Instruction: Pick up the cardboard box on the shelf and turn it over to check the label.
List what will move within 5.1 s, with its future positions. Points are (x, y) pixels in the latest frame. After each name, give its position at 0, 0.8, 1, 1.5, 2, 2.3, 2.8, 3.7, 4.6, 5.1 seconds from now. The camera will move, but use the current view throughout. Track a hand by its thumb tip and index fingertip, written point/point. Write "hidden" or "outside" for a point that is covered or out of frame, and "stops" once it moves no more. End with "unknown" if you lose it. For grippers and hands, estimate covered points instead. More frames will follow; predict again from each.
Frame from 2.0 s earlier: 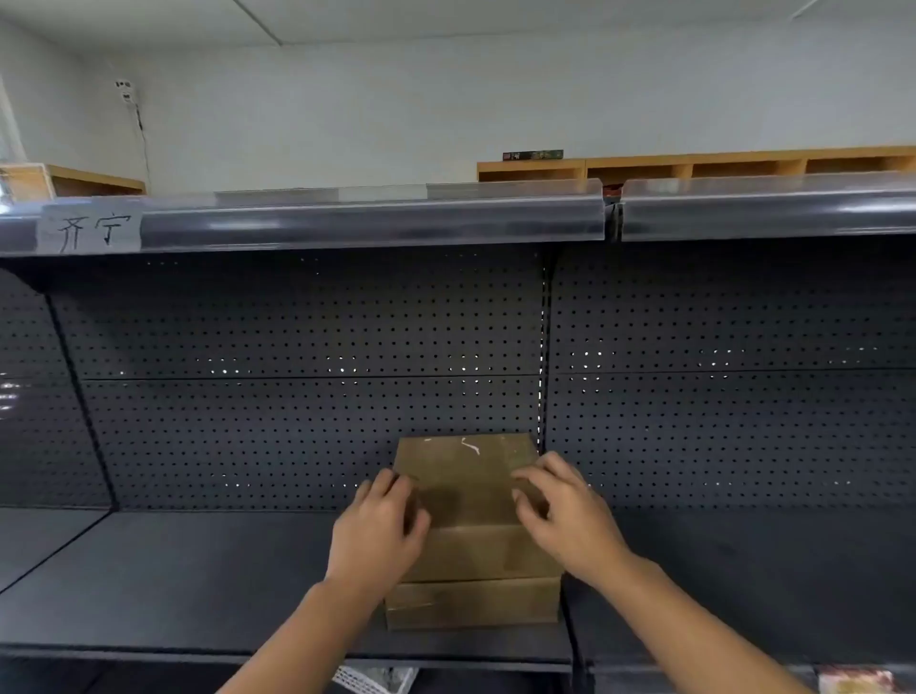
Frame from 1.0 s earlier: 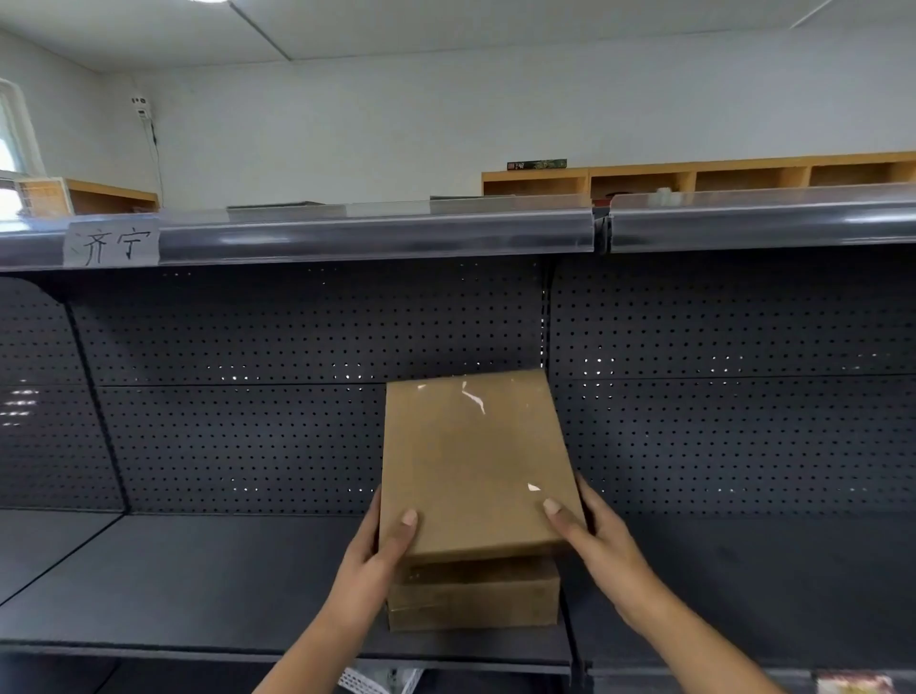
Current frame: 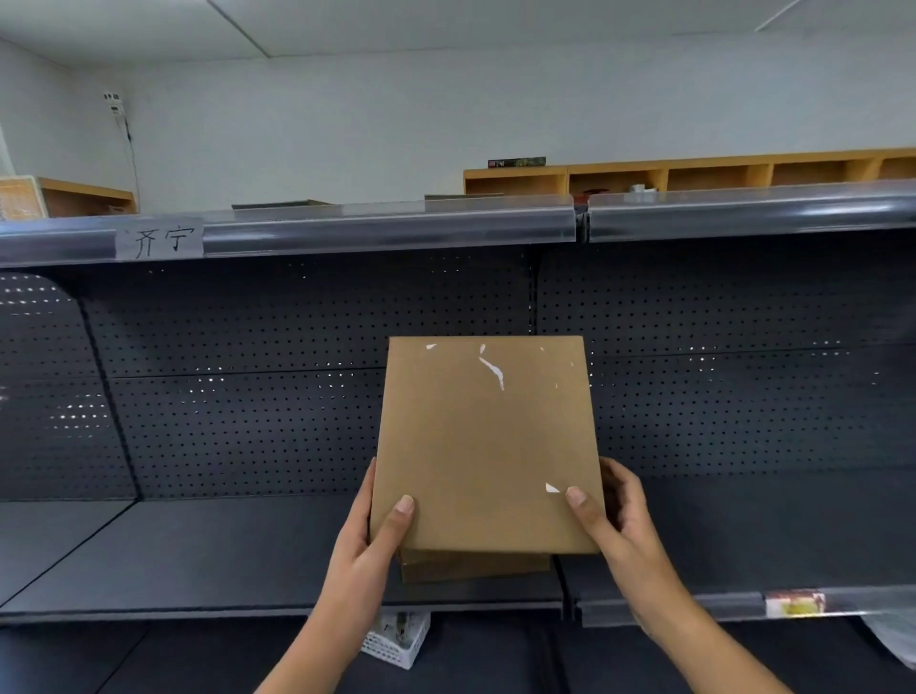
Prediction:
cardboard box labeled 汶上: (487, 445) (485, 447) (489, 422) (459, 397) (473, 381) (477, 401) (491, 383) (493, 389) hidden hidden
left hand: (408, 503)/(389, 457) (423, 498)/(403, 447) (509, 481)/(468, 420) (533, 455)/(456, 419) (426, 426)/(411, 394) (388, 419)/(403, 414) (486, 445)/(415, 423) (420, 416)/(410, 383) unknown
right hand: (577, 499)/(591, 453) (555, 487)/(586, 442) (534, 492)/(587, 431) (513, 514)/(528, 433) (574, 417)/(584, 401) (556, 438)/(558, 400) (531, 434)/(572, 400) (601, 437)/(597, 391) unknown

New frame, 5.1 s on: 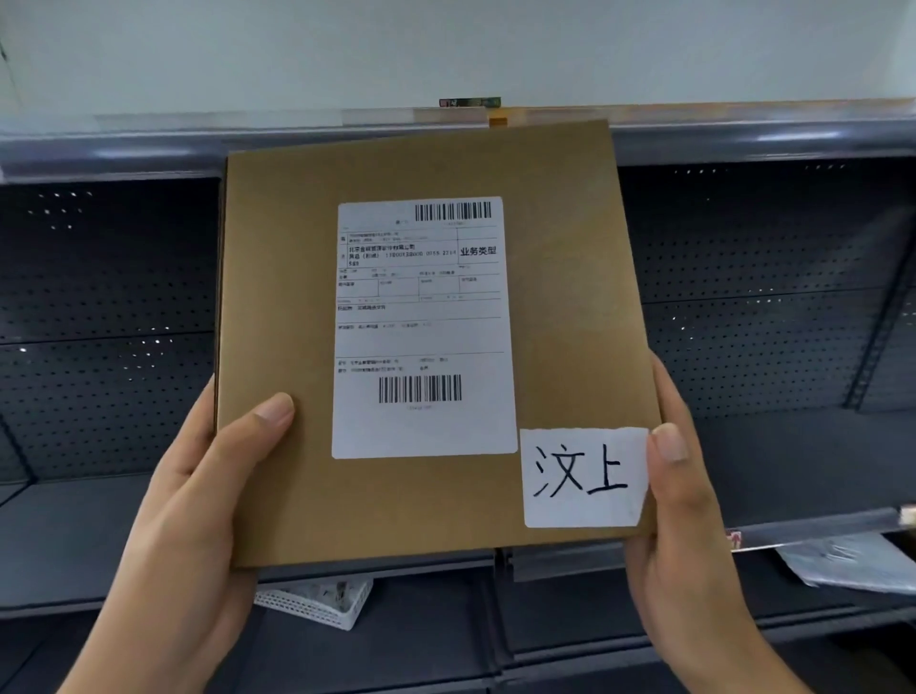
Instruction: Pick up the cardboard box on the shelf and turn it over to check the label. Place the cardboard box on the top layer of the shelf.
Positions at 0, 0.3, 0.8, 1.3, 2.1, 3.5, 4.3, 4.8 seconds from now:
cardboard box labeled 汶上: hidden hidden (435, 387) (515, 370) (609, 360) (700, 101) (695, 140) (733, 101)

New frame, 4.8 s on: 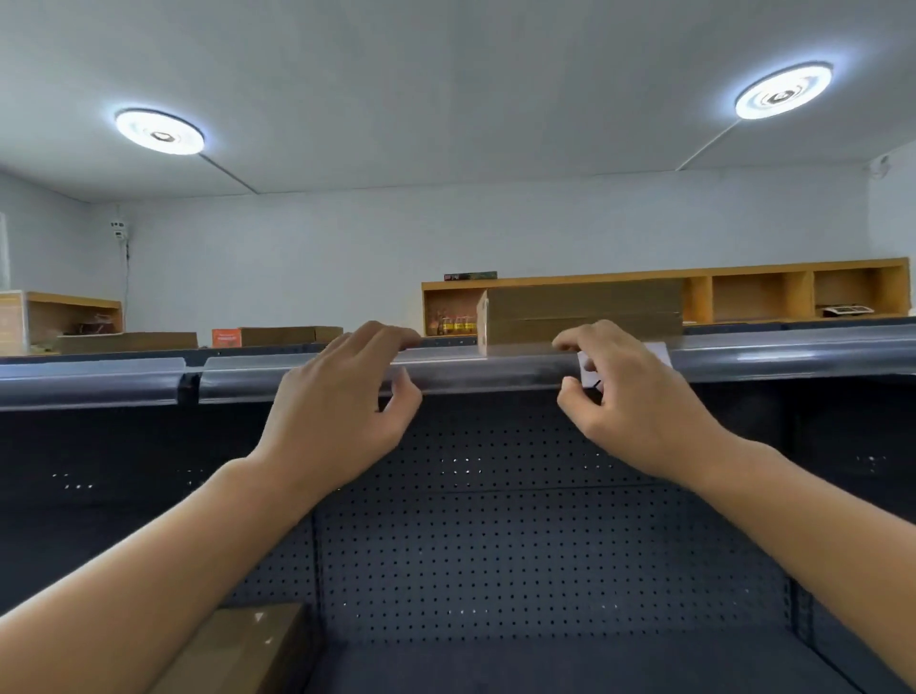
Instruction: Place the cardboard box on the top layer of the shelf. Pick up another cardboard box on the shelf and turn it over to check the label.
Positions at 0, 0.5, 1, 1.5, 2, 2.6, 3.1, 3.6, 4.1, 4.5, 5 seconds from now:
cardboard box labeled 济宁: (236, 652) (236, 652) (236, 652) (236, 652) (236, 652) outside (176, 669) (173, 660) (165, 679) (93, 653) (67, 667)
left hand: (411, 373)/(421, 340) (152, 528)/(175, 486) (30, 653)/(67, 593) outside/(79, 689) outside outside/(100, 691) (38, 666)/(48, 652) outside/(15, 670) outside outside outside
right hand: (561, 376)/(553, 341) (381, 507)/(382, 472) (173, 648)/(190, 605) (191, 689)/(218, 656) (225, 688)/(255, 666) (228, 682)/(261, 680) (188, 666)/(218, 658) outside/(233, 656) outside/(211, 668) outside outside

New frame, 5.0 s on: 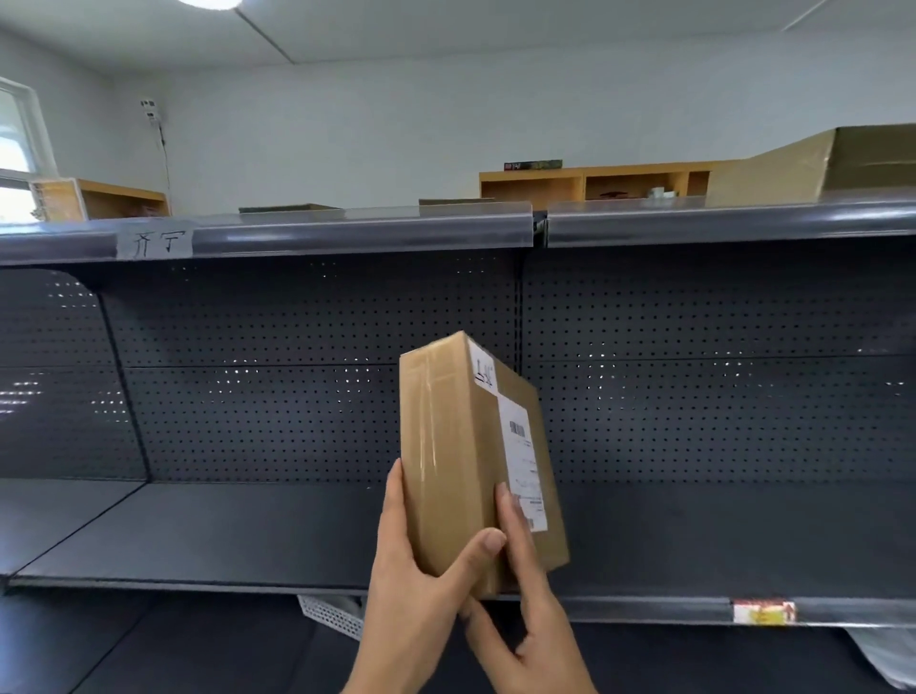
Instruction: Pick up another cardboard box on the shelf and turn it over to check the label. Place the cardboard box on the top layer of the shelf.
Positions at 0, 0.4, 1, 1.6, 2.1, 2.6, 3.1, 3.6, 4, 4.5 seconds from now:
cardboard box labeled 济宁: (477, 461) (471, 454) (487, 438) (472, 416) (493, 423) (483, 446) (480, 453) (410, 452) (249, 458) outside
left hand: (502, 548)/(399, 448) (397, 517)/(369, 457) (343, 486)/(360, 473) (417, 482)/(387, 446) (407, 441)/(372, 428) (474, 498)/(385, 469) (408, 468)/(381, 447) (331, 482)/(319, 441) (122, 497)/(110, 458) outside
right hand: (456, 613)/(500, 491) (520, 515)/(550, 443) (553, 476)/(558, 467) (601, 453)/(594, 461) (564, 469)/(564, 463) (522, 515)/(529, 516) (578, 466)/(578, 427) (502, 466)/(494, 429) (358, 467)/(356, 426) (108, 382)/(168, 301)

